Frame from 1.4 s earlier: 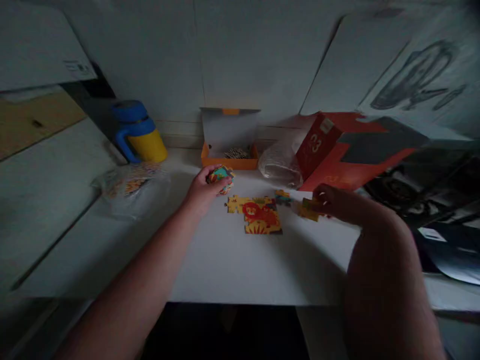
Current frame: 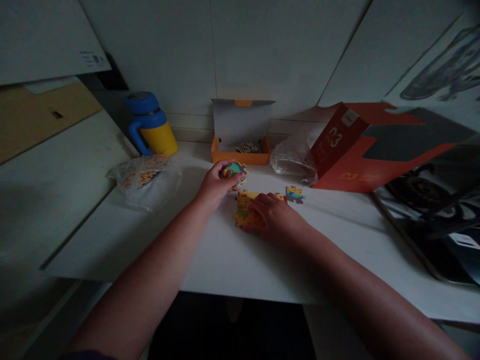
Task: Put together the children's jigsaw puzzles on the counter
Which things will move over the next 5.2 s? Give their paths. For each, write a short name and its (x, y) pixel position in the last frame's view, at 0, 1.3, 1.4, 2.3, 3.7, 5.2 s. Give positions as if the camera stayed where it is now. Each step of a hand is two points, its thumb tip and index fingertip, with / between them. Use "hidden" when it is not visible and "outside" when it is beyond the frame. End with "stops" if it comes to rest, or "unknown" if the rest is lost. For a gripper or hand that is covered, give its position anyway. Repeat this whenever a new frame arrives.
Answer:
stack of puzzle pieces: (234, 173) (234, 172) (233, 172) (247, 183) (242, 179) (246, 183)
teal corner puzzle piece with red leaves: (234, 169) (234, 168) (233, 168) (251, 181) (312, 219) (312, 219)
gray hippo puzzle piece: hidden hidden hidden hidden (243, 177) (322, 204)
left hand: (246, 174)/(235, 162) (245, 174)/(235, 162) (246, 174)/(235, 162) (258, 193)/(256, 174) (254, 192)/(248, 167) (257, 198)/(252, 171)
right hand: (246, 228)/(251, 215) (250, 230)/(244, 210) (248, 230)/(240, 210) (261, 189)/(265, 194) (306, 199)/(319, 205) (324, 197)/(332, 206)

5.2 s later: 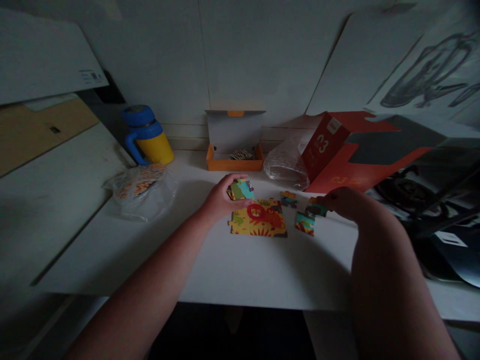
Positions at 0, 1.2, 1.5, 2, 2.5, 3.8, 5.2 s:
stack of puzzle pieces: (241, 190) (238, 188) (230, 180) (225, 178) (224, 177) (188, 162) (208, 169)
assembled lion puzzle section: (259, 217) (259, 217) (259, 217) (252, 215) (256, 234) stops
yellow leaf-pattern puzzle piece: (239, 226) (239, 226) (239, 226) (239, 227) (246, 245) stops
gray hippo puzzle piece: (317, 208) (306, 202) (305, 202) (263, 234) (287, 215) (224, 191) (225, 196)
teal and olive green puzzle piece: (241, 188) (240, 187) (232, 178) (225, 176) (225, 175) (185, 158) (209, 168)
left hand: (252, 204)/(247, 178) (251, 200)/(244, 176) (244, 189)/(234, 170) (239, 182)/(228, 167) (238, 181)/(227, 168) (198, 157)/(184, 152) (223, 176)/(210, 158)
right hand: (318, 201)/(325, 210) (310, 195)/(309, 202) (311, 193)/(310, 201) (257, 214)/(251, 211) (290, 201)/(289, 206) (227, 180)/(233, 187) (232, 172)/(234, 176)

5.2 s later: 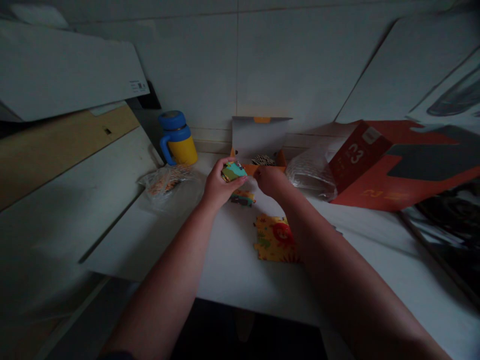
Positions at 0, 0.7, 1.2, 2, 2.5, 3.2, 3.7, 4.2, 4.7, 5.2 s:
stack of puzzle pieces: (233, 172) (243, 180) (241, 181) (229, 174) stops
teal and olive green puzzle piece: (234, 171) (244, 178) (249, 176) (269, 196) (252, 199) (245, 230) (246, 241) (246, 247) (243, 246) (235, 236)
left hand: (248, 179)/(236, 162) (252, 190)/(247, 167) (253, 188)/(245, 169) (240, 178)/(229, 165) (237, 182)/(227, 172) (234, 179)/(223, 168) (237, 180)/(227, 169) stops
right hand: (254, 176)/(255, 180) (246, 179)/(251, 177) (250, 169)/(254, 171) (266, 191)/(265, 190) (250, 193)/(249, 195) (245, 220)/(242, 222) (249, 242)/(248, 229) (252, 260)/(251, 245) (252, 258)/(249, 242) (240, 249)/(241, 235)

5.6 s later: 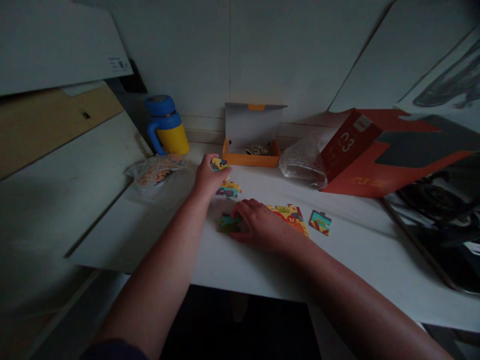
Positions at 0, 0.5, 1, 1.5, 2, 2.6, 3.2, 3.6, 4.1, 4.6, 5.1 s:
stack of puzzle pieces: (218, 164) (215, 163) (215, 165) (217, 169) (217, 170) (216, 169) (216, 166) (214, 163) (213, 163) (212, 159) (210, 158)
teal corner puzzle piece with red leaves: (320, 222) (320, 222) (320, 222) (320, 222) (320, 222) (320, 222) (320, 222) (320, 222) (320, 222) (320, 224) (237, 232)
gray hippo puzzle piece: (233, 189) (233, 189) (233, 189) (233, 189) (233, 189) (233, 189) (233, 189) (227, 196) (225, 206) stops
yellow and blue puzzle piece: (222, 188) (222, 188) (222, 188) (222, 188) (222, 188) (222, 188) (222, 188) (212, 195) (209, 205) stops
teal and olive green puzzle piece: (229, 223) (229, 223) (226, 216) (219, 205) (228, 206) (226, 205) (226, 204) (224, 214) (224, 229) stops
yellow puzzle piece with black figure: (218, 163) (212, 160) (212, 162) (215, 167) (216, 168) (215, 167) (214, 164) (212, 160) (210, 160) (208, 155) (206, 154)
left hand: (229, 169)/(219, 157) (226, 163)/(215, 155) (226, 165)/(215, 157) (227, 172)/(216, 163) (227, 172)/(217, 164) (227, 172)/(217, 164) (229, 168)/(217, 160) (226, 163)/(215, 155) (224, 161)/(213, 154) (219, 155)/(207, 150) (220, 154)/(208, 148)
right hand: (234, 236)/(234, 221) (233, 236)/(234, 220) (231, 228)/(234, 208) (222, 216)/(222, 198) (228, 215)/(226, 203) (228, 215)/(228, 208) (229, 214)/(227, 197) (229, 225)/(223, 209) (254, 228)/(249, 211) (324, 232)/(324, 221) (248, 241)/(245, 224)

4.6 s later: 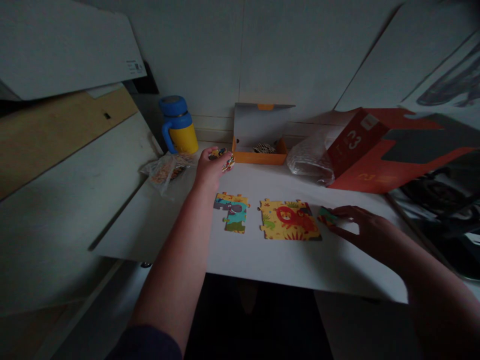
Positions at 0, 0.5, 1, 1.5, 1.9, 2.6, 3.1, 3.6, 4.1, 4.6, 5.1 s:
stack of puzzle pieces: (223, 157) (221, 156) (223, 155) (223, 158) (224, 157) (233, 156) (261, 179) (260, 176) (228, 159) (232, 161) (235, 163)
teal corner puzzle piece with red leaves: (327, 217) (252, 224) (218, 222) (216, 220) (216, 222) (216, 221) (227, 219) (238, 218) stops
yellow and blue puzzle piece: (223, 201) (223, 201) (223, 201) (223, 201) (223, 201) (222, 201) (226, 201) (230, 201) (236, 201) stops
yellow puzzle piece with black figure: (219, 153) (217, 152) (218, 152) (218, 154) (220, 154) (232, 153) (263, 177) (276, 169) (263, 184) (258, 202) (256, 205)
left hand: (230, 153)/(218, 148) (231, 152)/(219, 147) (231, 151)/(219, 146) (232, 152)/(220, 146) (232, 152)/(220, 147) (246, 161)/(235, 145) (268, 189)/(272, 168) (270, 186)/(268, 165) (241, 157)/(229, 149) (245, 159)/(233, 152) (248, 162)/(236, 154)
right hand: (331, 225)/(330, 215) (261, 233)/(257, 217) (224, 231)/(219, 219) (222, 227)/(220, 215) (219, 228)/(215, 218) (237, 213)/(229, 209) (267, 179)/(272, 183) (281, 170)/(284, 176) (267, 184)/(265, 181) (262, 198)/(259, 197) (260, 201)/(258, 201)

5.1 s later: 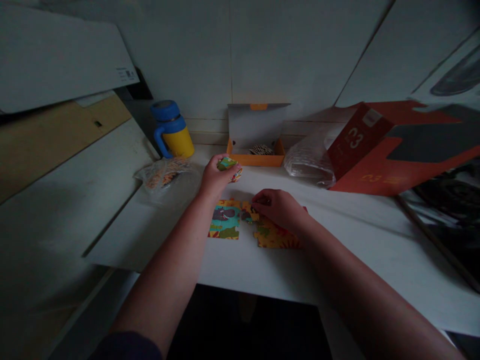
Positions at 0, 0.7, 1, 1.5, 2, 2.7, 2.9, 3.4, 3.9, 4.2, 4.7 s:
stack of puzzle pieces: (229, 166) (228, 166) (228, 166) (228, 166) (227, 166) (227, 164) (226, 164) (226, 163) (240, 171) (257, 185) (257, 185)
assembled lion puzzle section: (278, 233) (278, 233) (278, 233) (278, 233) (278, 233) (278, 233) (281, 238) (283, 227) (283, 217) stops
yellow leaf-pattern puzzle piece: (265, 239) (265, 239) (265, 239) (265, 239) (265, 239) (265, 239) (267, 242) (269, 230) (273, 222) stops
teal corner puzzle piece with red leaves: (215, 230) (215, 230) (215, 230) (215, 230) (215, 230) (215, 230) (212, 238) (218, 225) (229, 219) stops
gray hippo puzzle piece: (232, 211) (232, 211) (232, 211) (232, 211) (232, 211) (232, 211) (230, 217) (236, 206) (241, 201) hidden hidden
yellow and blue puzzle piece: (219, 209) (219, 209) (219, 209) (219, 209) (219, 209) (219, 209) (216, 216) (222, 205) (229, 202) hidden hidden
teal and olive green puzzle piece: (230, 230) (230, 230) (230, 230) (230, 230) (230, 230) (230, 230) (229, 238) (235, 225) (241, 219) stops
yellow puzzle piece with black figure: (250, 211) (248, 209) (247, 210) (246, 212) (247, 214) (249, 214) (248, 214) (253, 205) (258, 200) hidden hidden
left hand: (241, 165)/(230, 157) (240, 165)/(230, 157) (241, 165)/(230, 157) (241, 165)/(230, 157) (239, 163)/(228, 154) (239, 162)/(228, 154) (239, 162)/(228, 154) (240, 162)/(228, 154) (255, 178)/(246, 162) (266, 198)/(267, 176) (267, 198)/(267, 175)
right hand: (255, 206)/(253, 205) (257, 198)/(255, 200) (252, 212)/(250, 204) (252, 220)/(250, 214) (252, 222)/(252, 220) (256, 236)/(250, 209) (253, 224)/(250, 210) (257, 211)/(255, 200) (264, 189)/(262, 185) (262, 187)/(268, 188) (263, 183)/(267, 194)

